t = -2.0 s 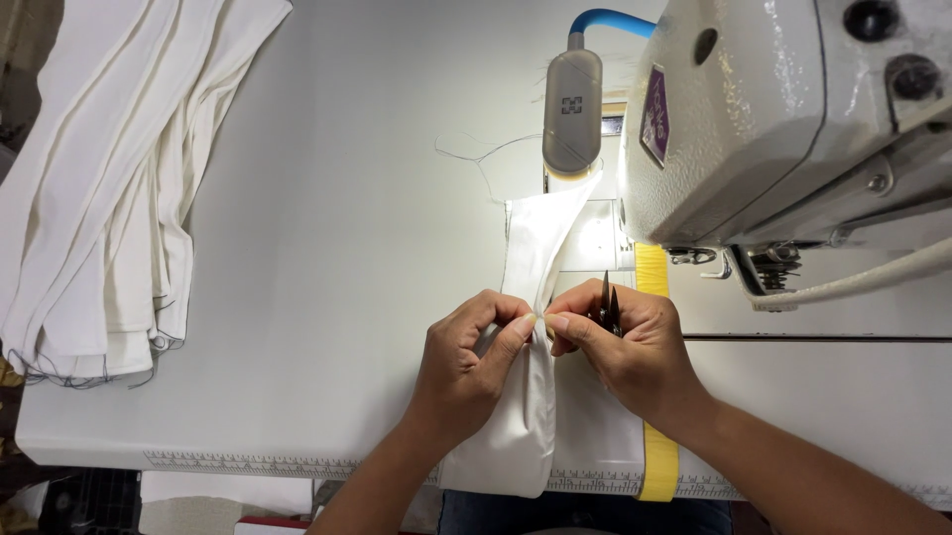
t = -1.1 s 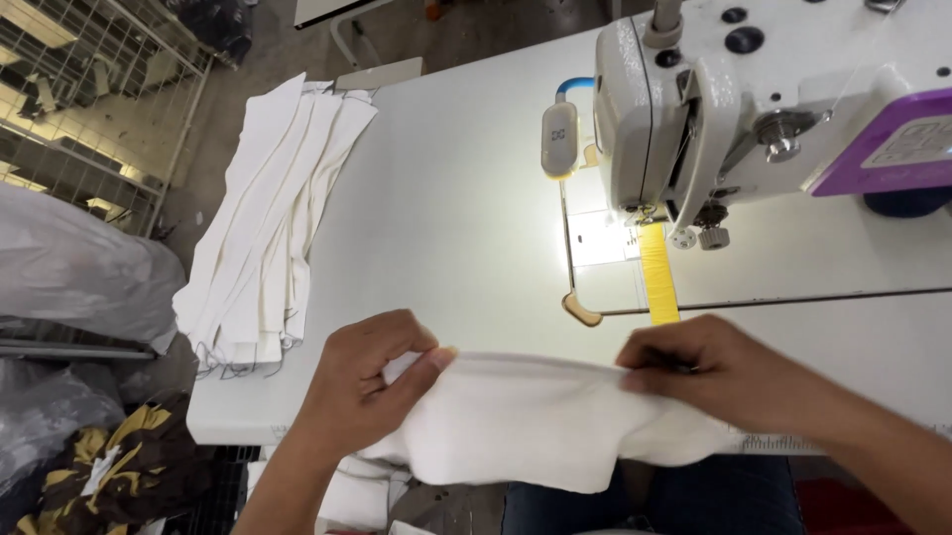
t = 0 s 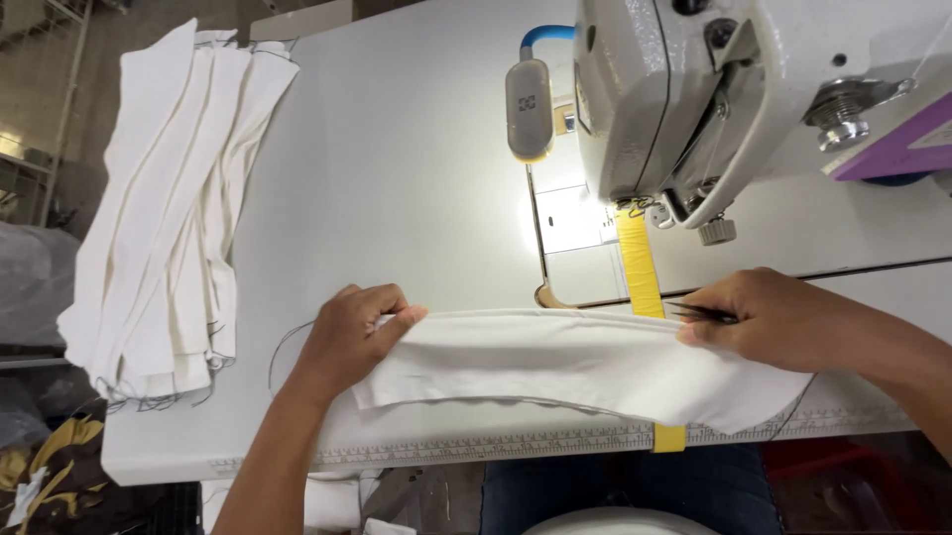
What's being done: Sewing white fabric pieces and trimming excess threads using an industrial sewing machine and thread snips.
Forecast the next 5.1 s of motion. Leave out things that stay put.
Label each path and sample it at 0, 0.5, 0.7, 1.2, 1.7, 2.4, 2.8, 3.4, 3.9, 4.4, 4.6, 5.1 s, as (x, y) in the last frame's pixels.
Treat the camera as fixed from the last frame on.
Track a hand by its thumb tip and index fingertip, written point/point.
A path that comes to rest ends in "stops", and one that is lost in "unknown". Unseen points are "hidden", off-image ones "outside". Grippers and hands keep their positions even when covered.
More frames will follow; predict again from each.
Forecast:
white sewn fabric strip: (573, 360) (564, 347) (577, 350) (541, 284) (537, 259) stops
black thread snips: (711, 314) (699, 317) (709, 314) (544, 413) (551, 307) (567, 273) stops
left hand: (416, 309)/(390, 331) (538, 314)/(552, 286) (560, 307)/(561, 311) (524, 265)/(541, 257) (518, 279)/(542, 235) stops
right hand: (684, 333)/(707, 357) (673, 331)/(681, 341) (671, 326)/(670, 345) (557, 373)/(545, 362) (530, 318)/(552, 295) (551, 266)/(587, 284) (554, 268)/(588, 287) stops

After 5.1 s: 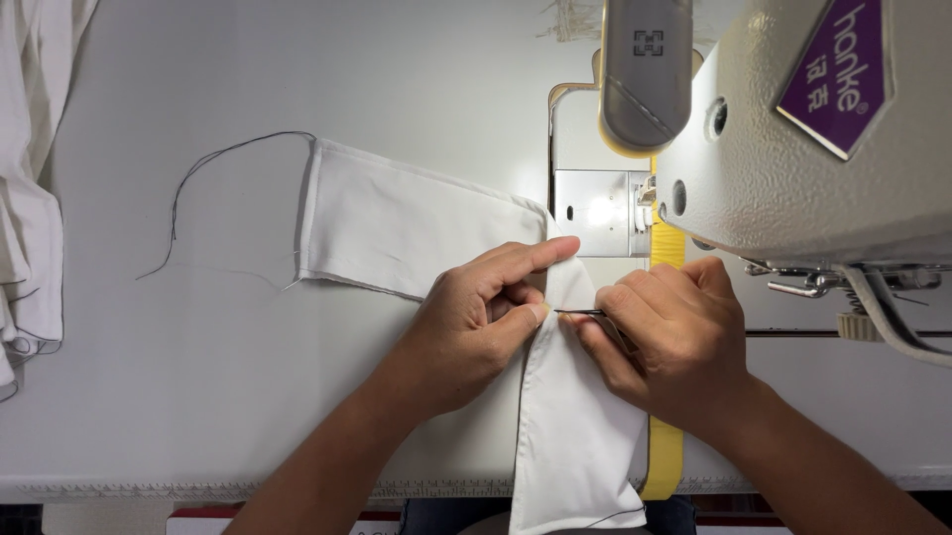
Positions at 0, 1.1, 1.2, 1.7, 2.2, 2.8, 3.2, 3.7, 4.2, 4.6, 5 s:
black thread snips: (598, 315) (596, 317) (595, 316) (599, 312) (599, 310) (601, 307) (599, 309) (597, 310) (623, 321) (638, 314) (650, 312)
left hand: (533, 305)/(577, 248) (541, 310)/(587, 249) (542, 309)/(587, 249) (545, 300)/(583, 250) (545, 304)/(586, 250) (544, 303)/(585, 247) (541, 304)/(588, 248) (546, 302)/(590, 257) (540, 290)/(582, 227) (553, 299)/(570, 215) (532, 300)/(552, 219)
right hand: (581, 306)/(618, 330) (582, 315)/(618, 332) (579, 316)/(621, 336) (586, 308)/(622, 326) (585, 307)/(625, 331) (588, 301)/(626, 327) (588, 303)/(625, 322) (584, 308)/(612, 322) (575, 303)/(585, 308) (585, 289)/(572, 295) (598, 293)/(590, 312)

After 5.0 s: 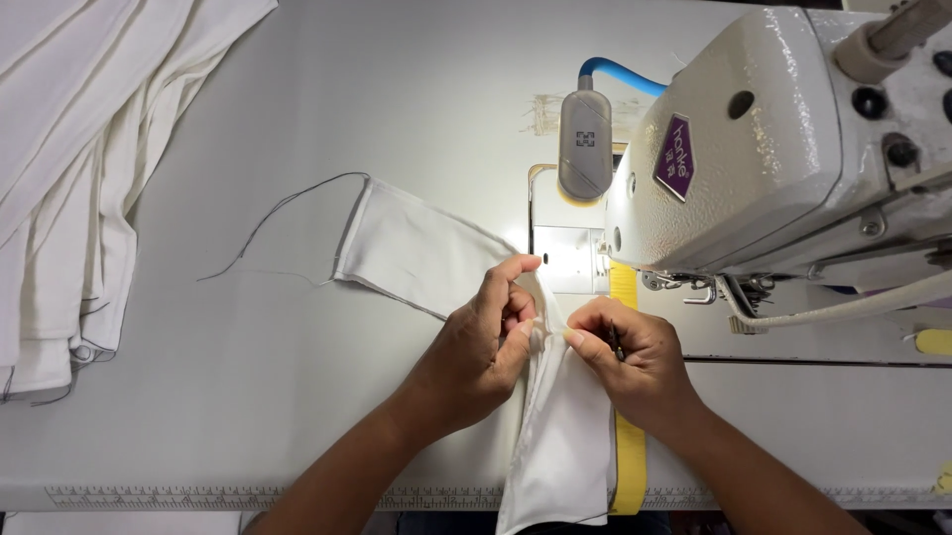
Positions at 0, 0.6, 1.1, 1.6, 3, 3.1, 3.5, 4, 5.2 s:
white sewn fabric strip: (549, 320) (556, 328) (534, 322) (515, 386) (527, 368) (528, 367) (536, 364) (463, 338) (457, 341)
black thread snips: (616, 343) (625, 332) (598, 441) (729, 421) (625, 346) (629, 347) (624, 335) (644, 404) (568, 383)
left hand: (521, 329)/(536, 266) (546, 337)/(547, 284) (511, 324)/(520, 279) (483, 352)/(489, 331) (511, 324)/(513, 333) (508, 317)/(512, 330) (518, 330)/(530, 318) (556, 399)/(524, 321) (562, 433)/(512, 318)
right hand: (574, 328)/(568, 344) (577, 336)/(578, 356) (554, 417)/(573, 383) (696, 405)/(686, 395) (576, 338)/(577, 360) (582, 335)/(581, 362) (578, 339)/(559, 347) (605, 423)/(619, 367) (552, 385)/(569, 382)

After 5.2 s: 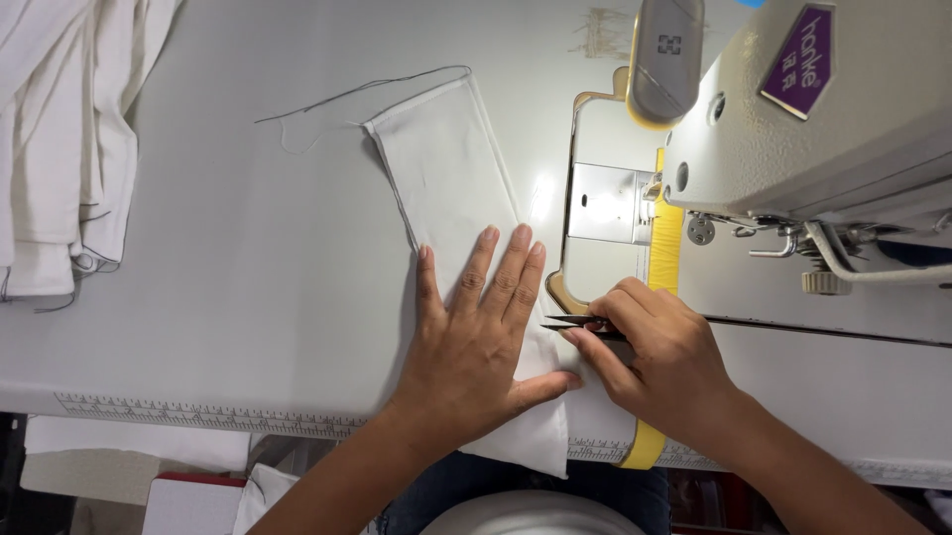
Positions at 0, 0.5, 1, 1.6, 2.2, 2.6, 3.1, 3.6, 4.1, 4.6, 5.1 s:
white sewn fabric strip: (476, 275) (477, 264) (485, 273) (489, 283) (479, 282) (483, 286) (458, 304) (448, 319) (455, 362) (501, 270) (484, 258)
black thread snips: (592, 327) (596, 333) (581, 350) (578, 362) (747, 312) stops
left hand: (578, 378)/(538, 254) (526, 334)/(522, 335) (528, 342)/(525, 345) (530, 340)/(529, 342) (500, 345)/(493, 334) (465, 315)/(457, 310) (422, 365)/(435, 355) (394, 377)/(410, 374) (365, 400)/(379, 399) (462, 391)/(474, 372) (527, 317)/(542, 239)
right hand: (574, 329)/(592, 327) (574, 343)/(595, 332) (565, 359)/(604, 361) (554, 363)/(591, 375) (559, 311)/(510, 294) (476, 331)/(469, 316) (499, 326)/(491, 345) (487, 367)/(497, 381) (521, 400)/(533, 412) (572, 265)/(529, 224) (571, 401)/(554, 389)

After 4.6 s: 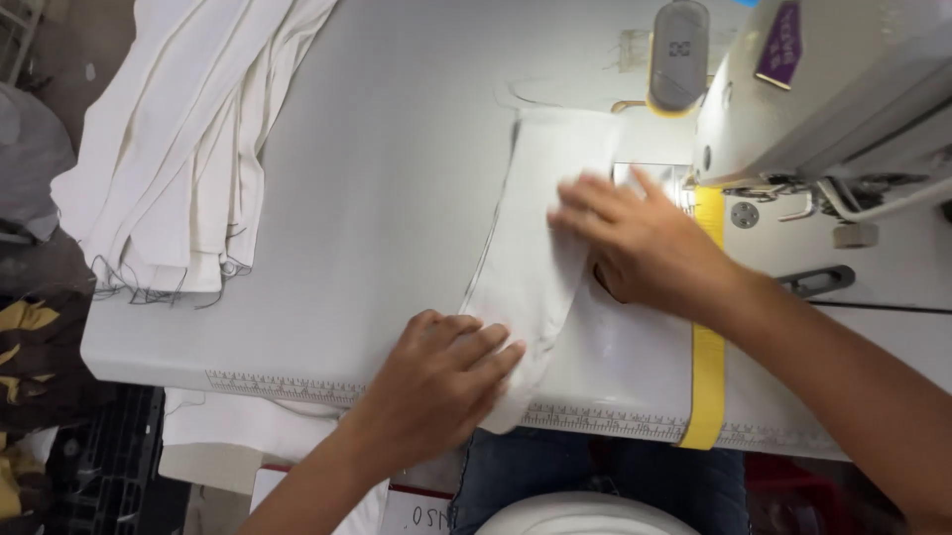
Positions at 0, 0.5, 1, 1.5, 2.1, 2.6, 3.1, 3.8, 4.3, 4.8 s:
white sewn fabric strip: (533, 267) (519, 260) (517, 261) (516, 265) (523, 259) (519, 262) (518, 263) (516, 267) (509, 243) (518, 246)
black thread snips: (806, 282) (806, 282) (806, 282) (806, 282) (721, 312) (611, 329) (609, 344) (577, 415) (566, 358) (567, 378)
left hand: (502, 372)/(512, 355) (561, 311)/(570, 239) (581, 379)/(568, 236) (580, 379)/(565, 236) (559, 304)/(550, 303) (559, 308)/(552, 308) (549, 311)/(536, 325) (567, 235)/(531, 233) (567, 249)/(541, 177) (552, 198)/(527, 137)
right hand: (601, 263)/(556, 227) (602, 379)/(587, 370) (608, 326)/(609, 338) (616, 354)/(618, 369) (748, 326)/(707, 295) (612, 347)/(625, 333) (617, 352)/(610, 338) (603, 387)/(564, 353) (599, 349)/(549, 299) (590, 357)/(554, 317)

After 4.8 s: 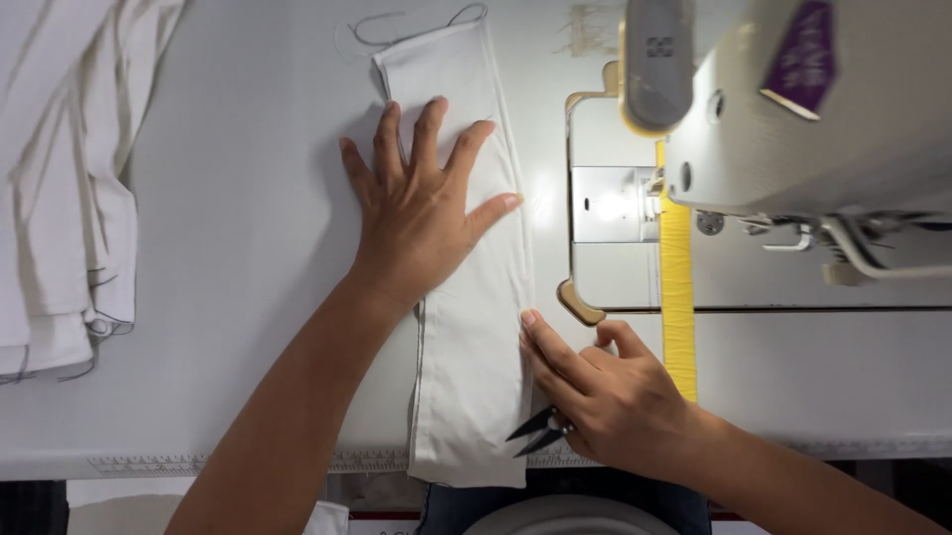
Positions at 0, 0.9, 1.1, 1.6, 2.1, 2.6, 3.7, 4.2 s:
white sewn fabric strip: (476, 260) (519, 295) (536, 291) (552, 273) (543, 260) (544, 260) (549, 265) (565, 286)
black thread snips: (546, 427) (552, 404) (563, 448) (619, 362) (604, 284) (601, 284) (611, 280) (614, 363)
left hand: (510, 198)/(478, 127) (559, 284)/(523, 288) (541, 260)/(529, 250) (548, 287)/(569, 248) (541, 285)/(560, 242) (539, 285)/(561, 242) (546, 292)/(571, 250) (560, 310)/(586, 269)
right hand: (565, 387)/(522, 342) (548, 355)/(534, 318) (585, 377)/(546, 327) (570, 382)/(608, 326) (579, 288)/(615, 281) (578, 283)/(613, 282) (575, 293)/(603, 285) (581, 312)/(573, 318)

